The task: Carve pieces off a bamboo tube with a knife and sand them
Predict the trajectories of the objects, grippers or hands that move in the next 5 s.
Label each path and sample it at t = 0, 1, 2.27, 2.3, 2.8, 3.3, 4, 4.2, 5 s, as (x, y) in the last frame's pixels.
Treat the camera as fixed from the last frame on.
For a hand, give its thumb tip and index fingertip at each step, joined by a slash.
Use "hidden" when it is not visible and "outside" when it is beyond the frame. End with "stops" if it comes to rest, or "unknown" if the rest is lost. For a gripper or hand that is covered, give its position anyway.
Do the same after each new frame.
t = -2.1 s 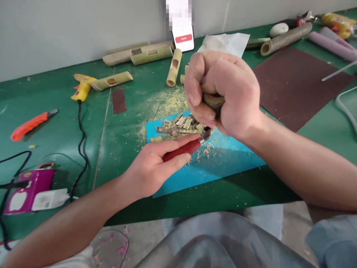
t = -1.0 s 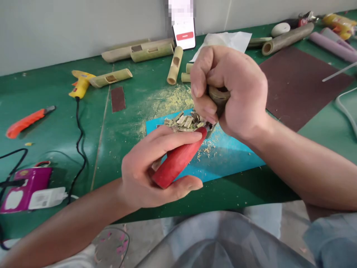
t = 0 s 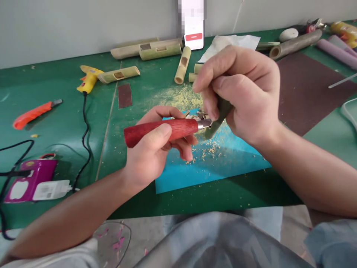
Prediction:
red-handled carving knife: (168, 131) (185, 152) (170, 125) (172, 127) (173, 136) (179, 142) (173, 137) (173, 139) (180, 142)
left hand: (178, 124)/(189, 119) (198, 154)/(213, 141) (175, 128)/(185, 116) (175, 129)/(187, 116) (174, 134)/(189, 127) (184, 151)/(197, 134) (178, 145)/(193, 130) (176, 147)/(193, 130) (177, 157)/(198, 140)
right hand: (214, 85)/(201, 89) (207, 89)/(217, 100) (207, 91)/(218, 109) (206, 93)/(217, 109) (213, 95)/(218, 102) (205, 87)/(224, 107) (212, 96)/(225, 113) (214, 95)/(227, 108) (215, 92)/(218, 102)

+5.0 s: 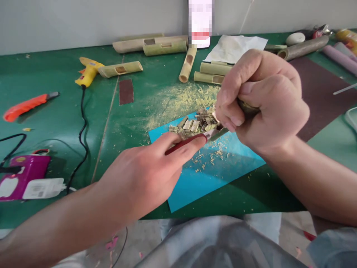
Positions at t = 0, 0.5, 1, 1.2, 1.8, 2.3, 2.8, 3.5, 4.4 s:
red-handled carving knife: (187, 144) (192, 143) (191, 138) (191, 135) (189, 131) (187, 137) (192, 136) (190, 137) (187, 130)
green slotted bamboo tube: (238, 116) (230, 114) (228, 113) (229, 114) (233, 111) (233, 116) (234, 114) (236, 115) (239, 112)
left hand: (183, 159)/(205, 142) (191, 156)/(208, 138) (193, 146)/(208, 131) (193, 143)/(208, 130) (186, 139)/(204, 133) (186, 143)/(201, 127) (190, 139)/(204, 126) (190, 149)/(205, 135) (187, 137)/(195, 120)
right hand: (231, 93)/(238, 104) (222, 80)/(230, 104) (220, 78)/(235, 103) (217, 75)/(238, 99) (231, 92)/(241, 96) (225, 105)/(243, 109) (223, 98)/(244, 105) (223, 93)/(245, 108) (230, 97)/(249, 106)

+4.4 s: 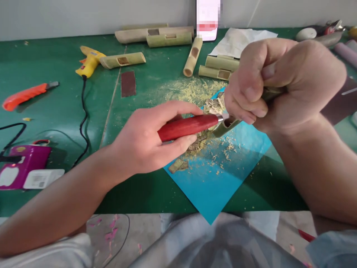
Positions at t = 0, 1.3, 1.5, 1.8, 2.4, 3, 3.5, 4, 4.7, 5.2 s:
red-handled carving knife: (192, 125) (206, 119) (205, 127) (203, 133) (196, 113) (175, 93) (147, 51) (193, 132) (203, 143) (198, 146)
green slotted bamboo tube: (252, 106) (257, 100) (258, 99) (257, 99) (247, 102) (208, 117) (228, 109) (248, 98) (260, 109) (252, 118)
left hand: (192, 132)/(201, 114) (200, 134)/(218, 119) (200, 139)/(217, 125) (199, 139)/(213, 121) (206, 141)/(206, 124) (182, 112)/(178, 112) (164, 102)/(172, 73) (189, 144)/(202, 145) (195, 145)/(217, 132) (197, 152)/(216, 138)
right hand: (242, 91)/(265, 99) (261, 58)/(270, 55) (279, 45)/(273, 57) (288, 36)/(282, 51) (291, 43)/(310, 44) (199, 125)/(211, 119) (209, 106)/(212, 95) (230, 68)/(225, 79) (252, 76)/(246, 94) (240, 95)/(226, 89)

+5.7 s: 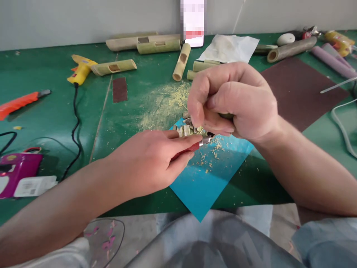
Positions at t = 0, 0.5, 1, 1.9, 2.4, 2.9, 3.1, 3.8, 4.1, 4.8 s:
red-handled carving knife: (190, 148) (191, 150) (182, 142) (187, 151) (189, 144) (195, 136) (196, 136) (195, 135) (195, 129) (196, 126)
green slotted bamboo tube: (219, 121) (219, 120) (219, 115) (219, 115) (217, 113) (220, 109) (221, 107) (212, 112) (212, 111) (213, 108)
blue paper sheet: (202, 155) (202, 155) (199, 151) (197, 150) (193, 148) (196, 143) (198, 143) (203, 146) stops
left hand: (193, 152)/(204, 140) (194, 155)/(209, 138) (181, 145)/(192, 130) (184, 158)/(203, 140) (192, 148)/(204, 132) (195, 144)/(205, 127) (196, 144)/(206, 127) (195, 136)/(207, 125) (195, 131)/(206, 123) (192, 137)/(207, 127)
right hand: (196, 101)/(212, 120) (197, 93)/(219, 110) (206, 81)/(223, 105) (221, 101)/(202, 96) (224, 87)/(210, 83) (231, 60)/(220, 84) (230, 56)/(215, 86) (211, 74)/(225, 93) (193, 58)/(230, 93) (211, 84)/(225, 95)

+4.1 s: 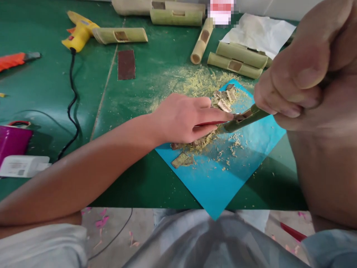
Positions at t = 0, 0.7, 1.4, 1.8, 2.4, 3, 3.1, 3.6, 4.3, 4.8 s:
red-handled carving knife: (215, 123) (218, 119) (209, 129) (210, 132) (211, 133) (211, 134) (213, 133) (213, 131) (217, 131) (212, 130)
green slotted bamboo tube: (272, 103) (281, 98) (285, 99) (287, 98) (286, 99) (277, 106) (275, 107) (270, 106) (281, 102) (273, 108)
left hand: (216, 125)/(228, 117) (214, 131)/(229, 121) (210, 135)/(228, 119) (214, 139)/(229, 123) (211, 137)/(228, 122) (214, 138)/(225, 125) (214, 138)/(226, 125) (215, 135)/(228, 121) (219, 137)/(233, 122) (213, 135)/(227, 121)

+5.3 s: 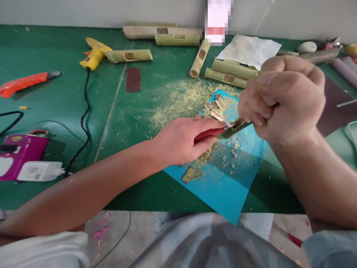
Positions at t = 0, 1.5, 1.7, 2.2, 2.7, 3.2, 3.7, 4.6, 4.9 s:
red-handled carving knife: (210, 132) (213, 136) (213, 133) (213, 127) (211, 131) (207, 136) (209, 134) (170, 154) (174, 154)
green slotted bamboo tube: (253, 115) (255, 117) (255, 117) (253, 115) (251, 115) (254, 116) (254, 115) (289, 118) (297, 118)
left hand: (212, 139)/(224, 126) (212, 148)/(221, 132) (214, 145)/(224, 127) (209, 140)/(223, 127) (209, 136)/(226, 119) (208, 139)/(221, 125) (208, 138)/(224, 126) (171, 159)/(167, 155) (172, 159)/(174, 154)
right hand: (252, 84)/(281, 101) (255, 82)/(284, 102) (254, 78)/(283, 99) (256, 81)/(283, 99) (254, 85)/(280, 103) (256, 84)/(285, 99) (253, 73)/(280, 104) (328, 48)/(351, 91) (335, 42)/outside

